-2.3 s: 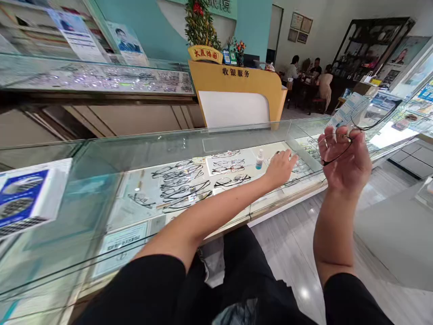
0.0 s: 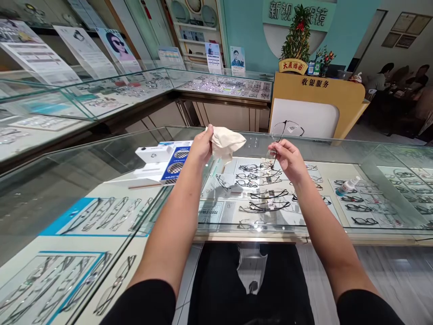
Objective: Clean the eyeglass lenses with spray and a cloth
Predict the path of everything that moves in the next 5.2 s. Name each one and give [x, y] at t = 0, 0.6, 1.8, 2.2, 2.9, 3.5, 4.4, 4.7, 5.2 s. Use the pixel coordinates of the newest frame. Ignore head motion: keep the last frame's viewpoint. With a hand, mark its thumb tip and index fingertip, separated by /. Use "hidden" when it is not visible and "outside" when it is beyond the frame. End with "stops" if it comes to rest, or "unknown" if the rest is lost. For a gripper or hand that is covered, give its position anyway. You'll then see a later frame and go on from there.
half-rim eyeglasses: [279, 141] [279, 141] outside [362, 138] [278, 146] [264, 154] [284, 142] [286, 140] [290, 137]
cream cleaning cloth: [226, 143] [215, 141] [223, 162] stops
small white spray bottle: [349, 186] [349, 186] [349, 186] [289, 144] [251, 149] [247, 148] [212, 135] [206, 140] [205, 143]
left hand: [215, 119]/[220, 130] [218, 133]/[216, 134] [341, 191]/[340, 190] [285, 151]/[279, 143] [230, 126]/[246, 155] [244, 134]/[248, 152] [205, 121]/[213, 132] [213, 141]/[206, 141] [210, 147]/[201, 136]
right hand: [275, 144]/[279, 150] [274, 145]/[278, 150] outside/[422, 183] [352, 144]/[346, 151] [269, 147]/[273, 153] [261, 154]/[262, 160] [280, 140]/[281, 144] [283, 138]/[283, 143] [289, 134]/[288, 140]

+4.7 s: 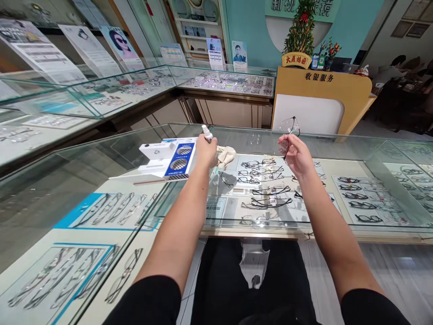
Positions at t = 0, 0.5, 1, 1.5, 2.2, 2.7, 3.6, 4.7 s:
half-rim eyeglasses: [288, 135] [293, 133] [293, 133] [292, 133] [282, 134] [280, 136] [278, 134] [264, 145]
cream cleaning cloth: [226, 155] [226, 155] [232, 156] [235, 142] [266, 151] [268, 151] [269, 156] [257, 141]
left hand: [215, 138]/[208, 138] [213, 143]/[203, 133] [235, 158]/[232, 154] [224, 129]/[224, 134] [262, 149]/[261, 139] [269, 153]/[269, 143] [276, 157]/[274, 149] [253, 131]/[261, 136]
right hand: [285, 134]/[286, 138] [291, 130]/[291, 135] [290, 130]/[290, 136] [288, 132]/[288, 137] [278, 139]/[275, 144] [274, 139]/[272, 145] [273, 142]/[273, 148] [272, 146]/[273, 152]

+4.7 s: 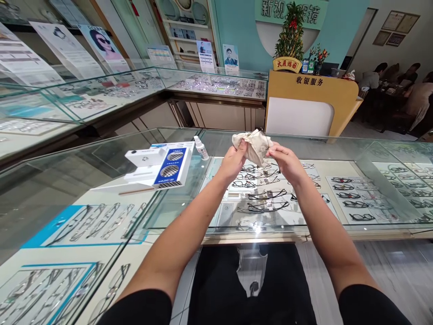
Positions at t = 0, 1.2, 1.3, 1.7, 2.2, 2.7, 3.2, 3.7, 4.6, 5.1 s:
half-rim eyeglasses: [259, 149] [256, 157] [256, 153] [256, 157] [274, 142] [271, 144] [268, 145] [258, 151] [257, 145] [252, 127]
cream cleaning cloth: [253, 146] [247, 151] [250, 153] [247, 151] [240, 145] [237, 142] [239, 153] [242, 150] [230, 149] [224, 134]
left hand: [247, 136]/[256, 140] [250, 139]/[249, 148] [251, 140]/[253, 147] [249, 138]/[249, 147] [241, 140]/[241, 140] [242, 146]/[242, 145] [245, 143]/[240, 152] [265, 160]/[250, 129] [254, 149]/[236, 130] [252, 134]/[226, 116]
right hand: [267, 149]/[268, 156] [254, 160]/[255, 165] [258, 156]/[258, 162] [253, 160]/[252, 166] [274, 143]/[277, 150] [272, 146]/[274, 152] [270, 147]/[272, 154] [266, 152]/[267, 159] unknown

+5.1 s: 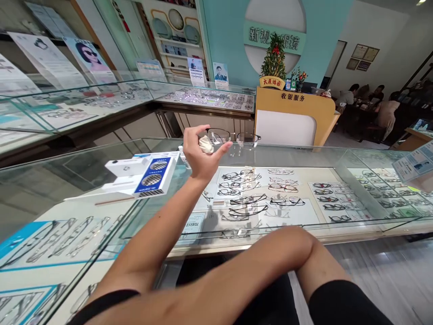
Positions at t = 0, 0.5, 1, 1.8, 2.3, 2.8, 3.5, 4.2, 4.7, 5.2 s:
half-rim eyeglasses: [233, 138] [237, 99] [245, 111] [252, 104] [249, 104] [248, 104] [248, 103] [247, 103] [248, 98] [245, 98]
cream cleaning cloth: [206, 144] [189, 107] [201, 117] [202, 117] [201, 116] [199, 112] [199, 111] [199, 113] [202, 112] [202, 111]
left hand: [232, 144]/[208, 129] [234, 111]/[198, 83] [241, 118]/[209, 96] [239, 117]/[220, 96] [237, 115]/[218, 96] [236, 115]/[217, 93] [234, 115]/[218, 90] [235, 115]/[215, 89] [232, 112]/[219, 89] [233, 112]/[215, 82]

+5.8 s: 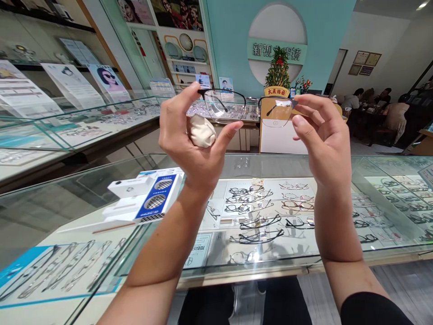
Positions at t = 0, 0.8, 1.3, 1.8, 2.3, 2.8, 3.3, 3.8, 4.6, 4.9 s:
half-rim eyeglasses: [250, 107] [255, 110] [258, 111] [256, 113] [256, 115] [257, 111] [266, 120] [296, 110] [306, 258] [303, 241]
cream cleaning cloth: [202, 132] [206, 134] [210, 131] [207, 135] [207, 136] [231, 157] [237, 167] [220, 155] [222, 148] [223, 149]
left hand: [240, 123]/[202, 84] [244, 126]/[206, 88] [246, 123]/[214, 86] [241, 126]/[203, 98] [248, 127]/[200, 101] [228, 100]/[232, 114] [245, 118]/[255, 133] [251, 138]/[246, 137] [249, 151]/[235, 152] [249, 155]/[237, 152]
right hand: [295, 111]/[287, 93] [291, 107]/[281, 100] [300, 105]/[288, 101] [306, 102]/[292, 112] [295, 111]/[284, 112] [285, 121]/[274, 106] [258, 139]/[252, 119] [284, 138]/[289, 132] [312, 247]/[316, 251] [309, 234]/[313, 236]

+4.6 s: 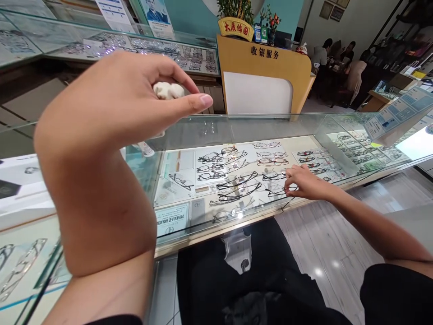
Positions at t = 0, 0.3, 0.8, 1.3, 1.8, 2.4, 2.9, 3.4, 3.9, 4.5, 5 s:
half-rim eyeglasses: [282, 191] [279, 182] [279, 181] [280, 180] [277, 175] stops
cream cleaning cloth: [168, 91] [170, 92] [172, 93] [174, 94] [174, 96] [176, 96] [175, 94] [179, 88] [174, 83] [131, 51] [211, 109]
black-framed eyeglasses with tag: [275, 176] [275, 176] [275, 176] [275, 176] [274, 166] [273, 160] [230, 64] [214, 58] [218, 58] [229, 63] [244, 32]
left hand: [210, 96]/[192, 101] [211, 103]/[194, 101] [210, 105]/[196, 105] [205, 104]/[200, 104] [207, 108]/[200, 108] [212, 107]/[197, 108] [220, 86]/[215, 100] [227, 77]/[208, 84] [215, 76]/[204, 82] [154, 35]/[159, 42] [224, 106]/[236, 83]
right hand: [286, 192]/[289, 195] [283, 184]/[286, 185] [284, 184]/[287, 184] [282, 181]/[284, 182] [277, 164]/[276, 166] [283, 159]/[282, 163] [246, 93]/[233, 96] [225, 74]/[220, 82] [215, 61]/[228, 85] [229, 71]/[240, 87] [251, 38]/[257, 62]

